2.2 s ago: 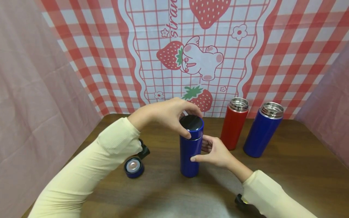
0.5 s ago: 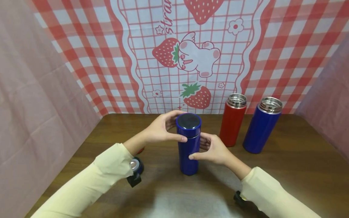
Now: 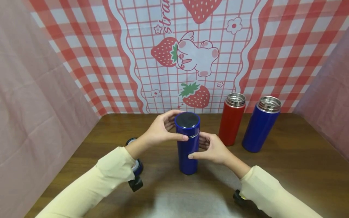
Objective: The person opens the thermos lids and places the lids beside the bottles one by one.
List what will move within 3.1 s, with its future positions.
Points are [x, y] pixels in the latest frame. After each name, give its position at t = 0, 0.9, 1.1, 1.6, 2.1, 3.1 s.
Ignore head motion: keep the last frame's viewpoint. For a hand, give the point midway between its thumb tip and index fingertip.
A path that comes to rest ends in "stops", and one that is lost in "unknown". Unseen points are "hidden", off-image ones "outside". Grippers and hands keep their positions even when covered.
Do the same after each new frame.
blue thermos bottle: [188, 154] [191, 149] [199, 147] [225, 141] [242, 138] [241, 137]
blue thermos lid with black top: [188, 123] [162, 114] [150, 125] [124, 138] [114, 149] [114, 155]
left hand: [189, 124] [166, 115] [152, 125] [126, 137] [119, 148] [119, 155]
right hand: [192, 145] [195, 144] [204, 140] [229, 135] [246, 131] [247, 131]

